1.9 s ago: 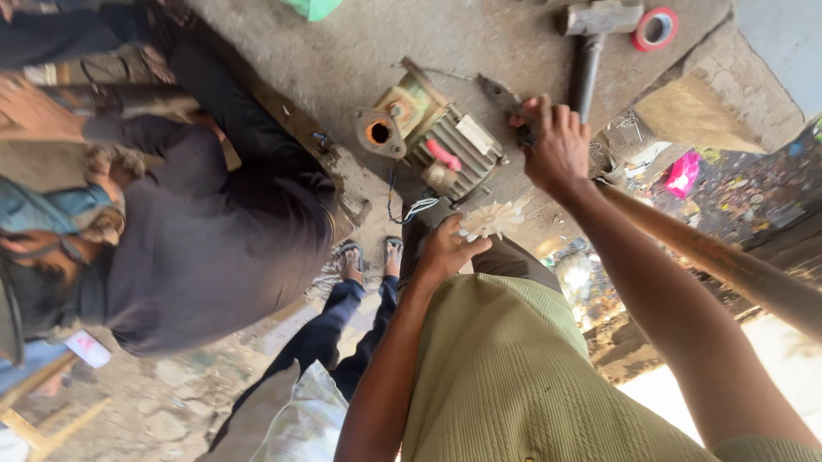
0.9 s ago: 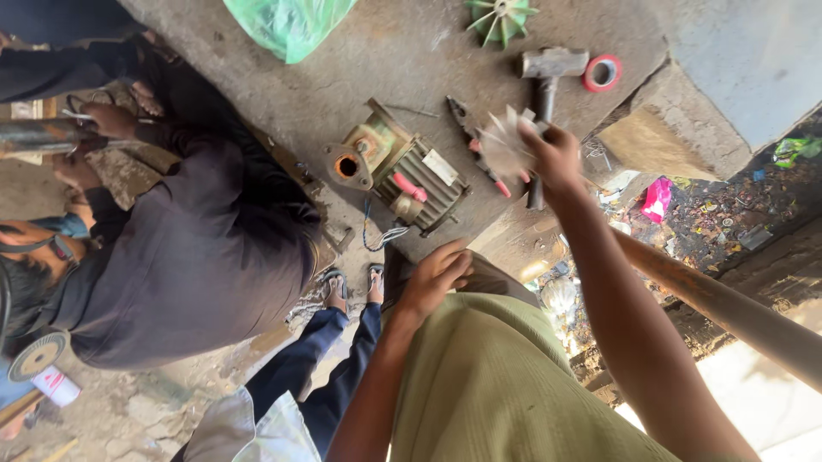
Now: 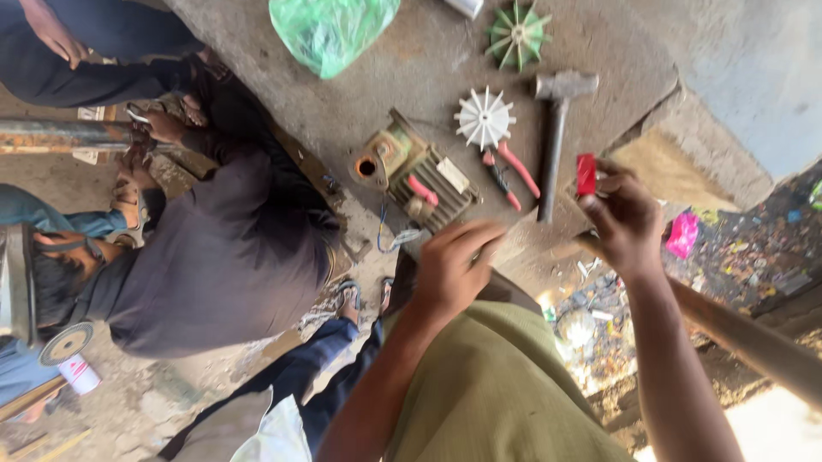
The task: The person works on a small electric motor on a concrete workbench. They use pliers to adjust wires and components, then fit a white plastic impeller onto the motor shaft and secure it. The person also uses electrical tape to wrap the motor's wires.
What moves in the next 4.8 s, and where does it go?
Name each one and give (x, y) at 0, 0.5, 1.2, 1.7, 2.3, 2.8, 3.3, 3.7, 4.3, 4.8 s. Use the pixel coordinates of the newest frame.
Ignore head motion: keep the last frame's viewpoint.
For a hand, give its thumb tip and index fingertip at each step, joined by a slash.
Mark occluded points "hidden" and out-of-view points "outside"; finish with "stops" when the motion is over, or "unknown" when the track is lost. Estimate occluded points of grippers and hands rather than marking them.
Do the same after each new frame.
red electrical tape roll: (587, 175) (557, 245) (521, 280) (515, 282) (498, 297) (513, 299) (513, 293) (510, 296) (511, 302) (508, 306)
left hand: (494, 242)/(497, 228) (542, 256)/(546, 238) (503, 284)/(522, 263) (501, 282)/(506, 273) (488, 294)/(482, 287) (502, 305)/(501, 283) (499, 298)/(506, 279) (497, 296)/(501, 284) (496, 304)/(500, 290) (491, 290)/(493, 290)
right hand: (585, 201)/(589, 195) (548, 265)/(556, 256) (524, 284)/(531, 275) (515, 296)/(523, 286) (499, 310)/(504, 304) (519, 318)/(522, 311) (517, 311)/(521, 304) (513, 313)/(517, 305) (522, 315)/(519, 308) (516, 326)/(517, 321)

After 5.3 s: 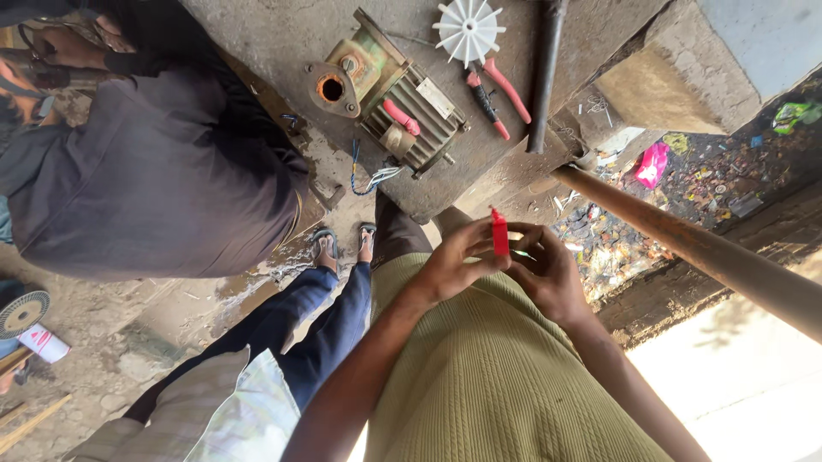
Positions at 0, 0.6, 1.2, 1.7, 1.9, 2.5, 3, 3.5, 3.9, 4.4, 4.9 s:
red electrical tape roll: (500, 237) (479, 245) (484, 227) (475, 228) (470, 226) (431, 237) (461, 257) (451, 257) (455, 255) (474, 260) (493, 248)
left hand: (504, 263)/(502, 220) (488, 268)/(483, 222) (501, 239)/(488, 200) (495, 237)/(476, 213) (493, 239)/(475, 205) (462, 241)/(442, 214) (485, 265)/(476, 233) (472, 264)/(464, 236) (479, 263)/(468, 228) (495, 271)/(477, 214) (476, 269)/(484, 223)
right hand: (504, 262)/(512, 248) (491, 228)/(491, 226) (493, 206)/(492, 204) (488, 202)/(487, 207) (490, 198)/(490, 204) (696, 200)/(697, 203) (555, 235)/(548, 228) (615, 268)/(611, 298) (634, 313)/(628, 333) (606, 261)/(617, 263) (492, 265)/(495, 256)

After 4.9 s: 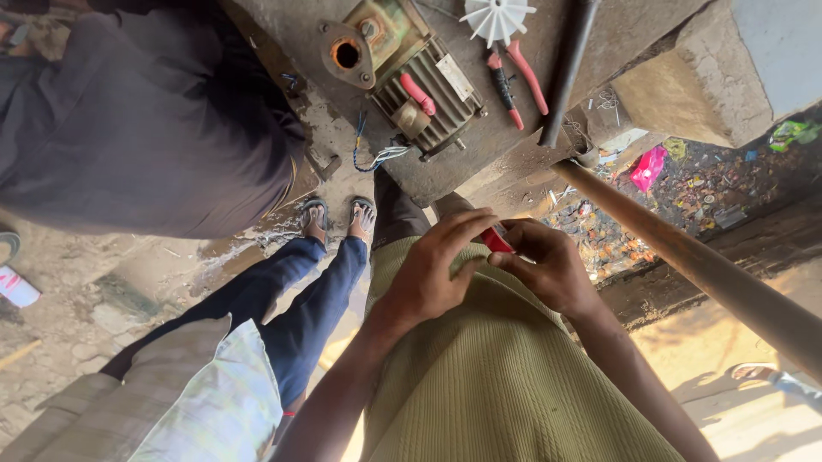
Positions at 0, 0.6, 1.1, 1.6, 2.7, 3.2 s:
red electrical tape roll: (497, 241) (493, 250) (490, 252) (490, 244) (429, 164) (429, 165)
left hand: (478, 262)/(492, 216) (467, 254)/(476, 242) (467, 240)/(469, 239) (483, 232)/(479, 227) (451, 140)/(449, 140) (440, 143)/(446, 150)
right hand: (493, 259)/(497, 249) (493, 264)/(499, 265) (492, 271)/(499, 264) (485, 257)/(492, 254) (419, 168)/(424, 166) (415, 171)/(418, 167)

